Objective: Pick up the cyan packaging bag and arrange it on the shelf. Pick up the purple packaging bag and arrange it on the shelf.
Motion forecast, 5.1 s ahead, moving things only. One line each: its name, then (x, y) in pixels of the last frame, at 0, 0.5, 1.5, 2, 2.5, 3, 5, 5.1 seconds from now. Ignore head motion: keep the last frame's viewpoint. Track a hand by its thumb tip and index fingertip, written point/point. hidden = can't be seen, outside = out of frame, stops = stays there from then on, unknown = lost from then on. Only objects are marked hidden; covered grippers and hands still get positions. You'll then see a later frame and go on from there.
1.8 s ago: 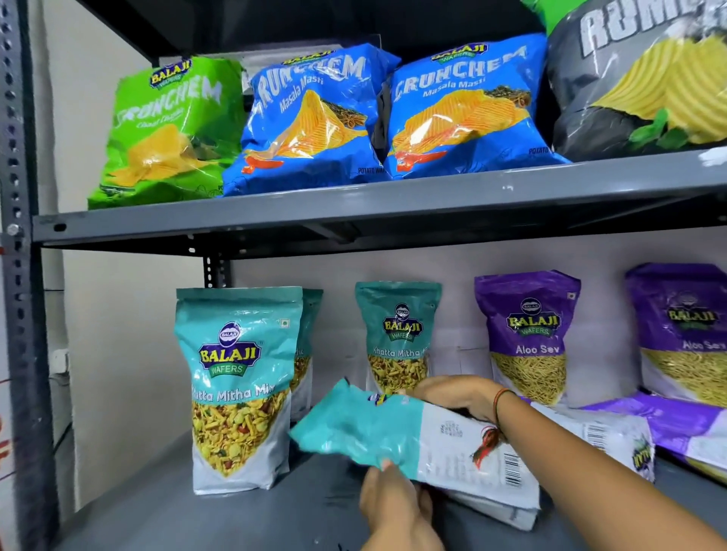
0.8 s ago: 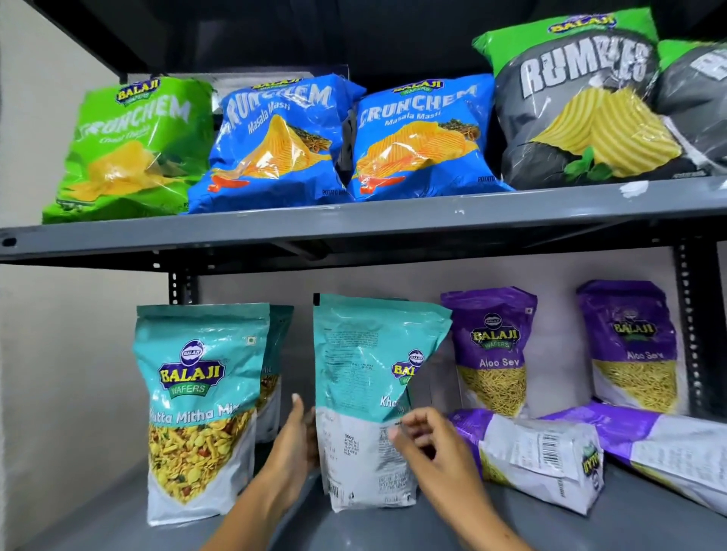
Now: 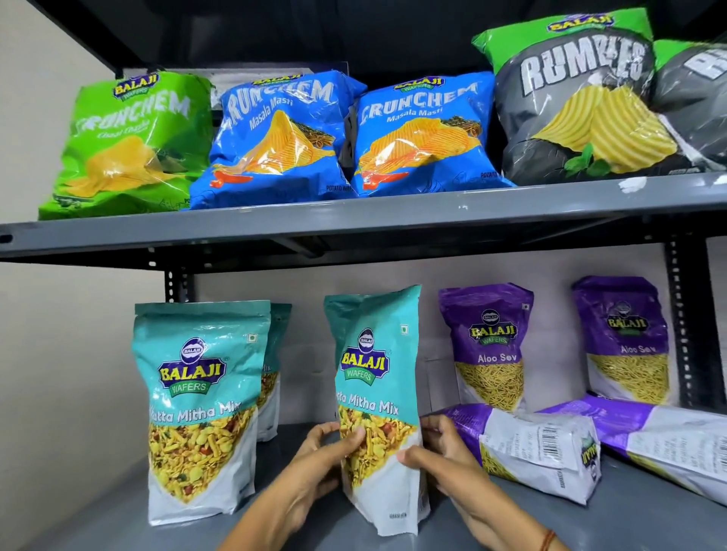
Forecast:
cyan Balaji snack bag: (381, 409) (373, 400) (352, 400) stops
purple Aloo Sev bag: (525, 449) (525, 449) (535, 430) (557, 374) (568, 383) (573, 390) (575, 379) (575, 379)
purple Aloo Sev bag: (657, 440) (657, 440) (657, 440) (657, 440) (657, 440) (657, 440) hidden outside
left hand: (369, 436)/(353, 428) (389, 454)/(362, 425) (518, 447)/(489, 448) (497, 384)/(510, 372) (511, 383)/(516, 388) (486, 401)/(516, 420) unknown
right hand: (395, 462)/(407, 433) (415, 452)/(413, 433) (516, 410)/(506, 413) (539, 373)/(536, 363) (564, 402)/(582, 374) (550, 459)/(566, 399) unknown

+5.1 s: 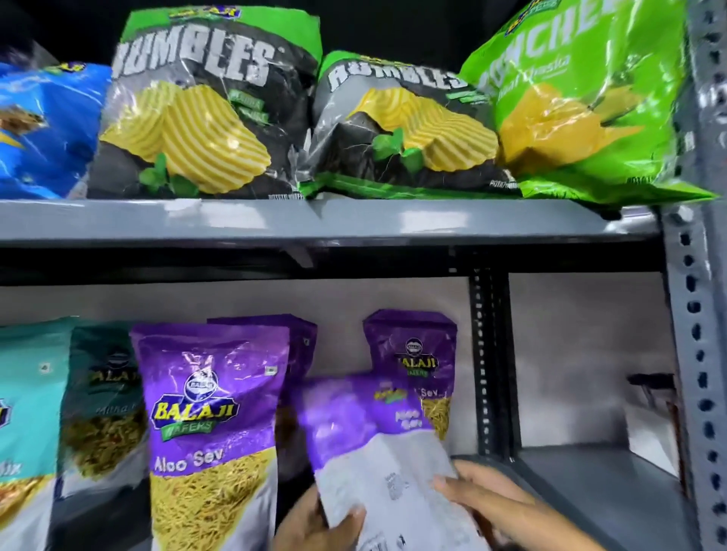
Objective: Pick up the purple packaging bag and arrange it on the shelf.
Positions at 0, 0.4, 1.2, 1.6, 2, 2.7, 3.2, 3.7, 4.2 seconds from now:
purple Aloo Sev bag: (211, 449) (211, 449) (211, 449) (211, 449) (211, 449) (211, 449) (211, 449) (211, 448) (226, 455)
purple Aloo Sev bag: (384, 475) (428, 421) (435, 456) (429, 437) (424, 436) (411, 432) (452, 437) stops
left hand: (360, 508)/(350, 476) (406, 493)/(393, 438) (427, 541)/(413, 531) (429, 530)/(383, 459) (427, 550)/(389, 464) outside/(383, 491) (230, 501)/(134, 413) outside/(192, 490) outside/(197, 500)
right hand: (431, 493)/(415, 475) (456, 481)/(454, 432) (425, 543)/(457, 469) (459, 517)/(470, 487) (451, 529)/(463, 452) outside/(436, 468) (263, 524)/(298, 421) outside/(255, 483) outside/(275, 473)

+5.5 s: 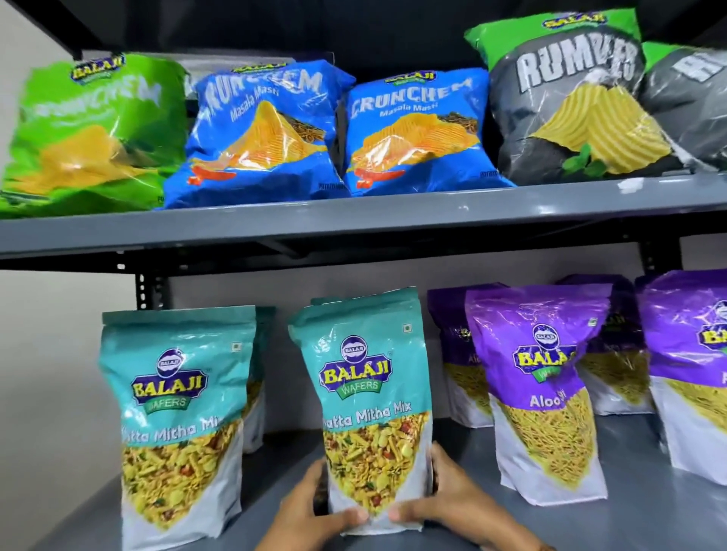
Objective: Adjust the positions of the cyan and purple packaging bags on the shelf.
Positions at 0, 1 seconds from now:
left hand: (372, 526)/(349, 460) (155, 545)/(155, 470)
right hand: (387, 518)/(400, 436) (186, 526)/(229, 458)

